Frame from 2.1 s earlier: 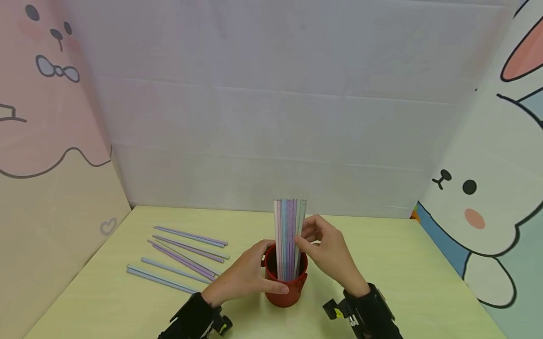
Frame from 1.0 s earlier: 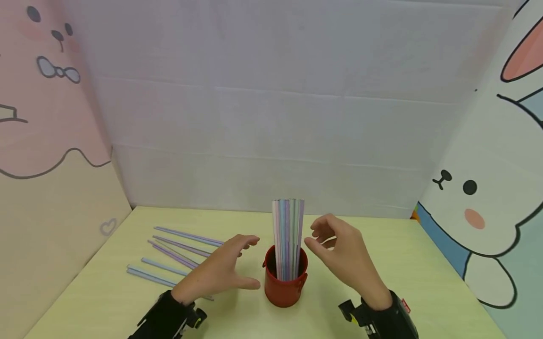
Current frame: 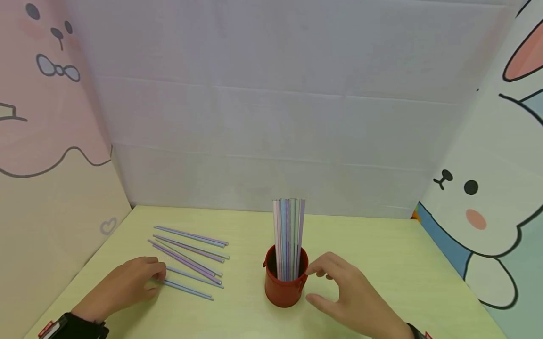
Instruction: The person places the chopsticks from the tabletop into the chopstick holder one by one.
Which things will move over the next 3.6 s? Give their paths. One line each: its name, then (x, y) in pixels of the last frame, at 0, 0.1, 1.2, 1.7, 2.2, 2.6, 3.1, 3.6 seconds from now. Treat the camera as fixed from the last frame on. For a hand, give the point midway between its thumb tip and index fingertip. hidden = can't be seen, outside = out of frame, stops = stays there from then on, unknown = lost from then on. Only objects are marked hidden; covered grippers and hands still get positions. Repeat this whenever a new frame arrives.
blue chopstick: (170, 282) (170, 282) (173, 297) (219, 303) (267, 294) (294, 287) (289, 284) hidden
left hand: (159, 287) (157, 287) (148, 293) (187, 296) (245, 288) (266, 285) (270, 282) unknown
right hand: (306, 285) (306, 286) (309, 290) (300, 289) (279, 287) (285, 286) (284, 284) unknown

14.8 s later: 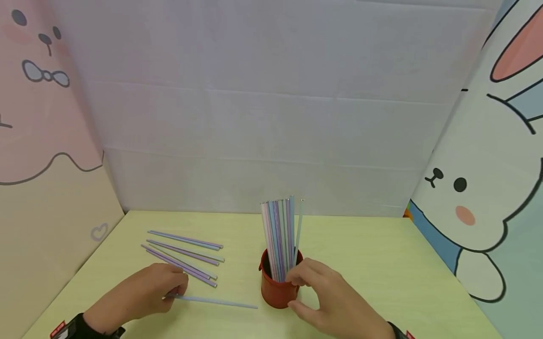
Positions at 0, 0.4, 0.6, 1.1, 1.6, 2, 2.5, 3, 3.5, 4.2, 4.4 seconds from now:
blue chopstick: (212, 301) (244, 306) (261, 305) (280, 300) (288, 300) (280, 287) (299, 247) (311, 230) (295, 243) (294, 242) hidden
left hand: (172, 294) (208, 297) (226, 296) (251, 295) (259, 294) (251, 252) (267, 261) (276, 269) stops
right hand: (287, 295) (276, 299) (272, 299) (274, 300) (277, 298) (286, 291) (300, 249) (310, 232) (297, 241) (297, 244) unknown

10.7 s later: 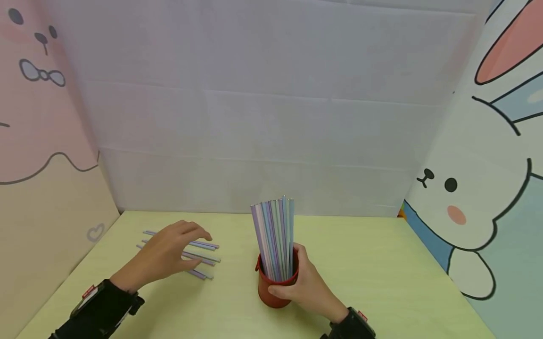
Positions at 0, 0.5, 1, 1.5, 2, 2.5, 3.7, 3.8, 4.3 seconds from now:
purple chopstick: (193, 273) (193, 273) (193, 273) (171, 266) (176, 267) (194, 257) (256, 227) (256, 226) (270, 242)
left hand: (204, 251) (185, 271) (183, 274) (182, 275) (190, 268) (212, 256) (258, 202) (259, 201) (272, 215)

